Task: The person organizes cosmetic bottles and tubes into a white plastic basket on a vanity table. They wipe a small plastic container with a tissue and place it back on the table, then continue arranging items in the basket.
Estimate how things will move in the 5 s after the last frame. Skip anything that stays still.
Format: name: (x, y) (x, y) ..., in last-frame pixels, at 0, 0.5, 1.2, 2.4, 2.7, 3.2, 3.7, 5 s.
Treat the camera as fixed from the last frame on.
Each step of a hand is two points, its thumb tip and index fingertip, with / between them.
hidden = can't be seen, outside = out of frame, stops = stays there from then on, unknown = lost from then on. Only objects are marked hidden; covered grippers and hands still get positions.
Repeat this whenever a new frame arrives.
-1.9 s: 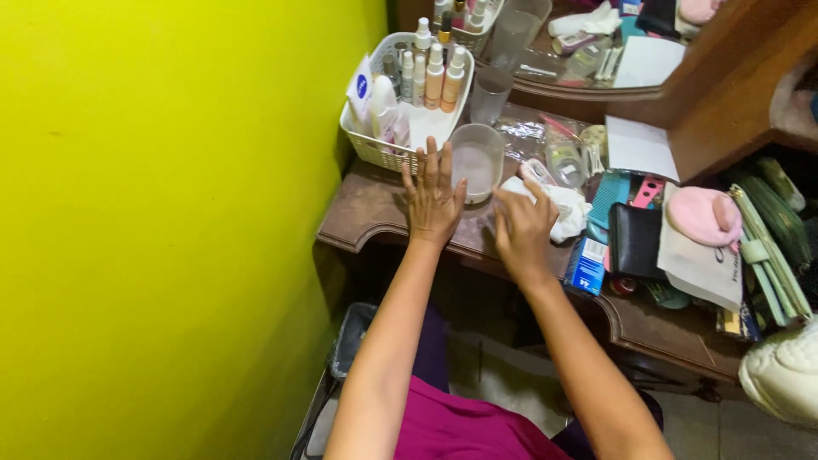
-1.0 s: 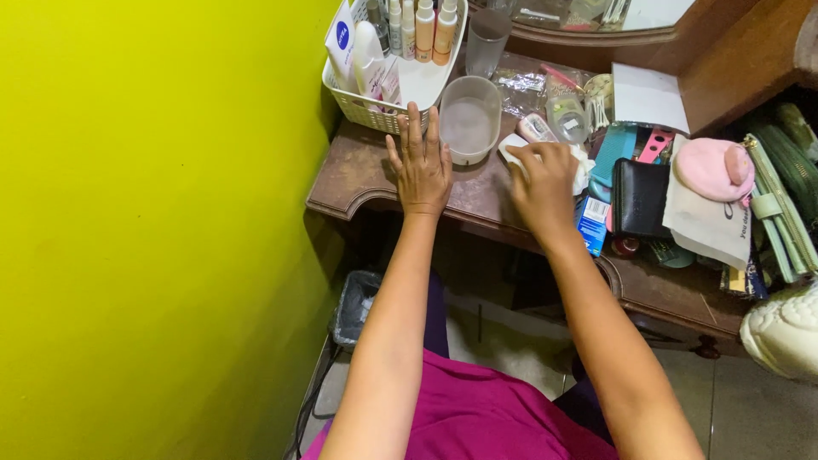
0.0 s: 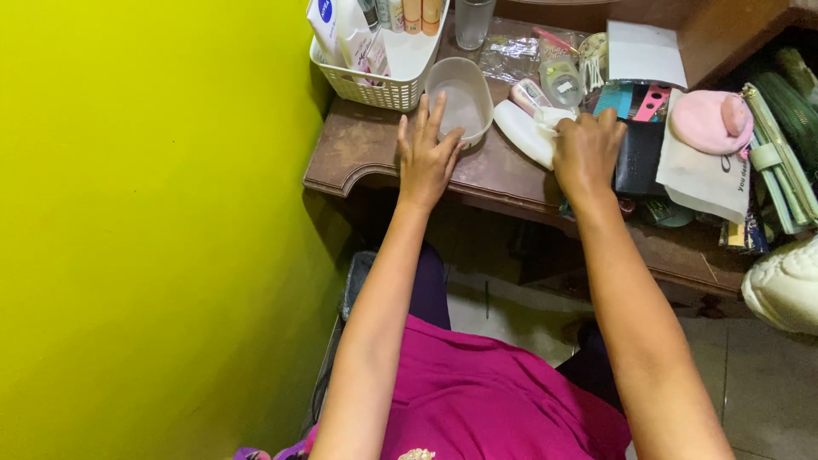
small translucent oval plastic container: (458, 101) (458, 101) (452, 117) (467, 136) (467, 133) (465, 133) (467, 129) (489, 101)
crumpled white tissue: (555, 124) (557, 116) (531, 133) (447, 142) (439, 144) (444, 135) (455, 124) (480, 104)
left hand: (465, 143)/(462, 133) (452, 167)/(446, 147) (435, 130)/(415, 123) (463, 179)/(433, 126) (449, 176)/(431, 126) (463, 178)/(427, 121) (455, 176)/(431, 121) (473, 142)/(457, 93)
right hand: (562, 137)/(560, 134) (564, 118)/(566, 115) (552, 132)/(549, 120) (466, 162)/(458, 156) (451, 174)/(444, 161) (471, 152)/(459, 149) (447, 156)/(441, 154) (480, 115)/(482, 87)

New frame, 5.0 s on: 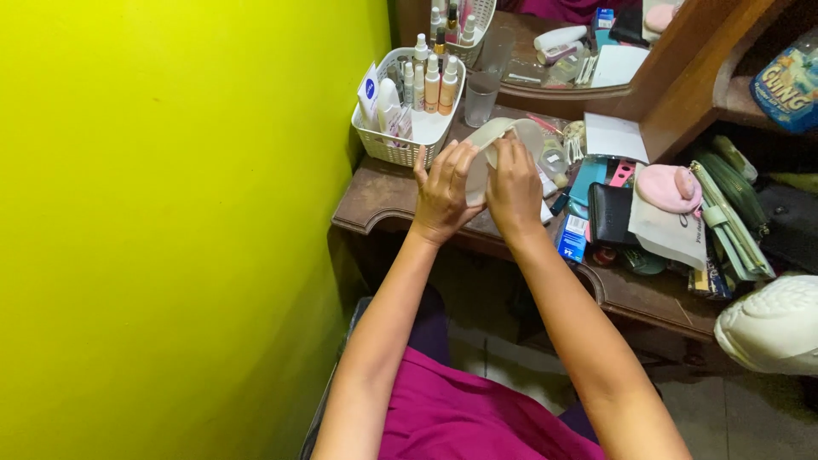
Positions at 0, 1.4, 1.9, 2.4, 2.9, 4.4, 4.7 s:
small translucent oval plastic container: (498, 156) (508, 159) (512, 168) (502, 161) (490, 170) (472, 178) (474, 180)
crumpled white tissue: (496, 151) (487, 176) (488, 185) (472, 194) hidden hidden hidden
left hand: (485, 186)/(476, 147) (490, 193)/(482, 148) (489, 196)/(485, 160) (485, 198)/(474, 157) (471, 199)/(471, 162) (484, 174)/(493, 160) (484, 169)/(494, 156)
right hand: (490, 168)/(493, 146) (498, 183)/(494, 193) (498, 201)/(500, 204) (493, 212)/(470, 198) (485, 212)/(465, 202) (458, 201)/(459, 191) (472, 206)/(454, 184)

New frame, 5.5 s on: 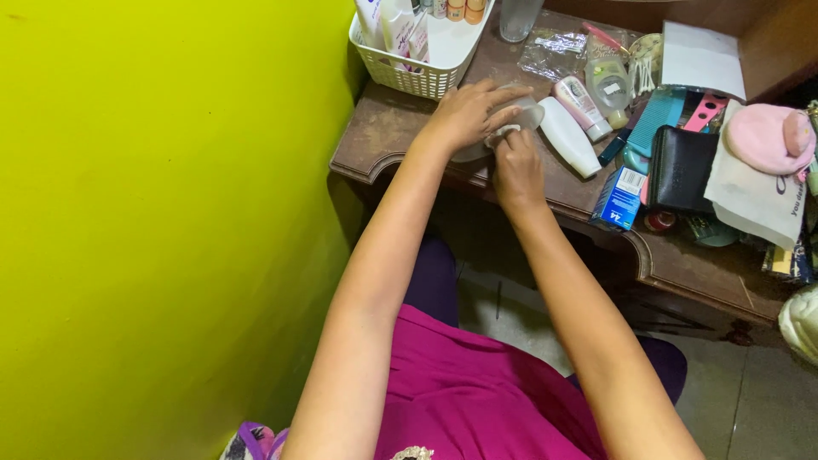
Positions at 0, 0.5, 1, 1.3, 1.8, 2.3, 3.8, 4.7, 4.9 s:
small translucent oval plastic container: (501, 126) (500, 125) (501, 122) (503, 116) (503, 116) (505, 116) (492, 122) (464, 151) (464, 149)
crumpled white tissue: (506, 132) (514, 124) (523, 117) (524, 122) (524, 132) (525, 141) (530, 127) (494, 128) (499, 132)
left hand: (520, 109)/(530, 89) (528, 115)/(532, 91) (523, 105)/(531, 85) (526, 106)/(533, 83) (521, 106)/(533, 87) (517, 115)/(520, 74) (503, 144)/(447, 86) (425, 162)/(435, 127) (461, 161)/(439, 105)
right hand: (505, 150)/(501, 150) (507, 134)/(501, 117) (513, 144)/(501, 123) (500, 146)/(488, 109) (501, 146)/(497, 127) (522, 156)/(510, 156) (533, 119)/(527, 100) (518, 148)/(488, 121) (507, 145)/(486, 113)

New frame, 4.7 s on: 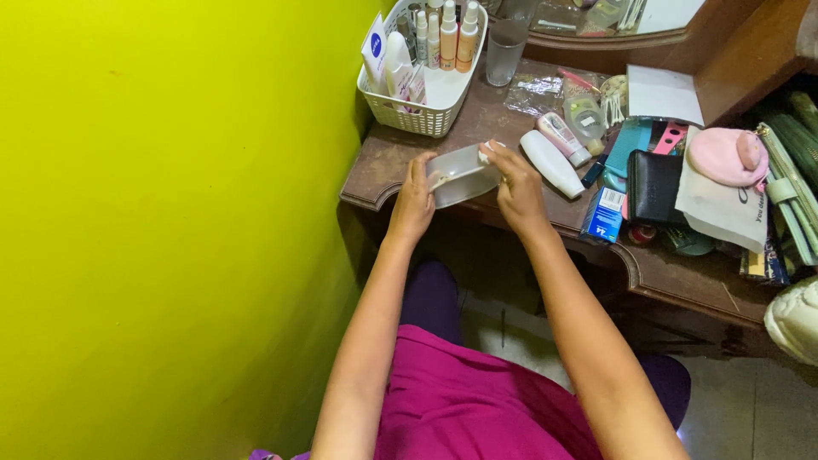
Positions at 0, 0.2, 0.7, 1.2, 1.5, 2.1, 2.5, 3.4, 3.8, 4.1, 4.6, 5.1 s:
small translucent oval plastic container: (461, 175) (462, 174) (471, 171) (481, 162) (472, 152) (471, 174) (470, 172) (486, 146) (476, 144) (480, 132) (486, 135) (493, 143)
crumpled white tissue: (487, 155) (491, 158) (482, 132) (513, 141) (494, 168) (508, 148) (506, 145) (508, 170) (495, 151) (472, 166) (475, 171) (479, 172)
left hand: (427, 187)/(435, 155) (460, 184)/(439, 136) (479, 155)/(463, 109) (473, 146)/(476, 117) (454, 138)/(456, 111) (461, 150)/(442, 134) (502, 208)/(443, 153) (497, 165)/(514, 112) (482, 120)/(497, 105) (489, 122)/(504, 108) (501, 123)/(512, 111) (510, 122)/(516, 114)
right hand: (509, 171)/(481, 149) (500, 169)/(479, 142) (485, 144)/(467, 131) (500, 159)/(500, 128) (489, 179)/(489, 160) (515, 152)/(510, 139) (511, 152)/(511, 137) (485, 169)/(498, 158) (501, 160)/(493, 146) (482, 172)/(470, 157) (485, 172)/(476, 146) (489, 156)/(482, 154)

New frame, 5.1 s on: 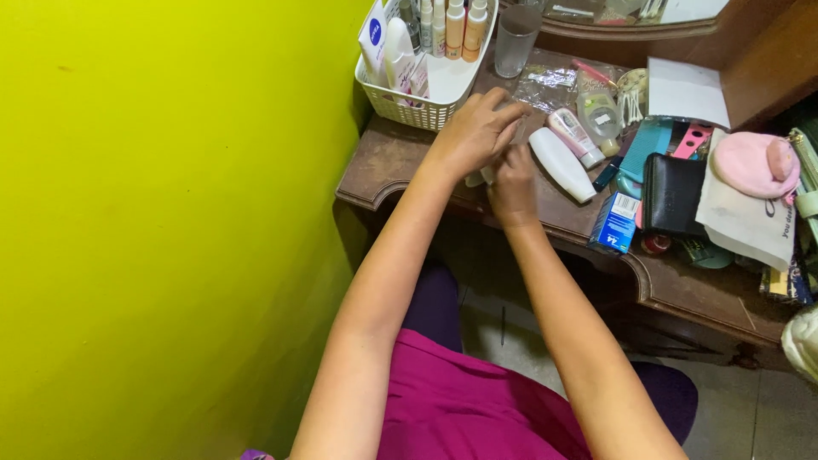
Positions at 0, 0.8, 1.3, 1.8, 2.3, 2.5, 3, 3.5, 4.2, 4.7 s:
small translucent oval plastic container: (498, 146) (502, 152) (501, 148) (484, 145) (479, 162) (479, 164) (471, 158) (481, 155) (485, 168) (494, 173)
crumpled white tissue: (483, 175) (512, 173) (491, 177) (479, 170) (471, 156) (450, 167) (448, 170) (502, 173) (493, 185) (470, 181)
left hand: (518, 123)/(525, 115) (527, 128)/(536, 118) (508, 133)/(523, 119) (481, 140)/(499, 122) (438, 156)/(452, 132) (433, 157)/(446, 134) (421, 155)/(433, 135) (461, 183)/(452, 170) (465, 195)/(458, 186) (456, 200)/(462, 157)
right hand: (494, 158)/(487, 156) (512, 162)/(510, 166) (492, 179)/(481, 165) (479, 174)/(474, 171) (473, 167)/(466, 155) (441, 173)/(437, 170) (443, 197)/(450, 198) (500, 176)/(501, 175) (486, 199)/(484, 179) (456, 203)/(458, 188)

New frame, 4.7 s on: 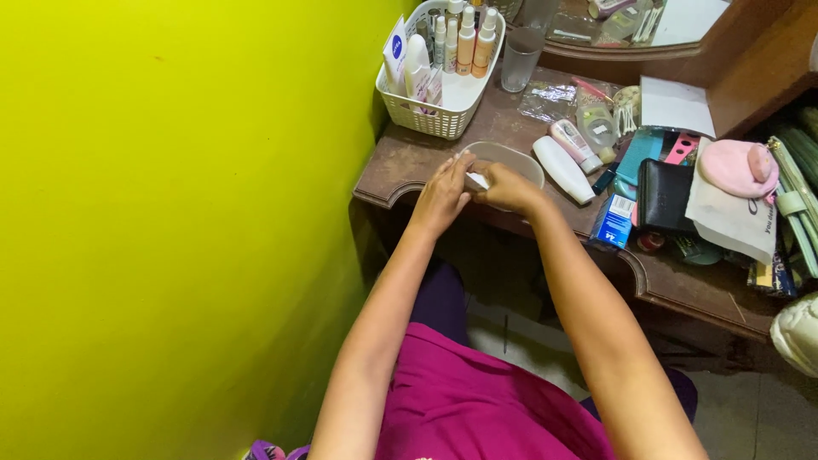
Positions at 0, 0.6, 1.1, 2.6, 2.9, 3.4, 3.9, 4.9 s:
small translucent oval plastic container: (502, 172) (509, 166) (504, 168) (490, 156) (480, 154) (483, 157) (521, 135) (491, 154)
crumpled white tissue: (479, 180) (484, 178) (488, 176) (492, 148) (501, 136) (516, 124) (505, 200) (527, 177)
left hand: (466, 198)/(473, 157) (468, 187)/(478, 155) (477, 194)/(476, 160) (465, 152)/(475, 159) (448, 154)/(462, 153) (437, 157)/(445, 153) (502, 151)/(501, 157) (492, 191)/(473, 163)
right hand: (466, 200)/(468, 187) (472, 175)/(469, 179) (501, 185)/(491, 178) (502, 164)/(483, 140) (505, 161)/(498, 139) (522, 139)/(514, 115) (495, 182)/(495, 161) (515, 196)/(525, 176)

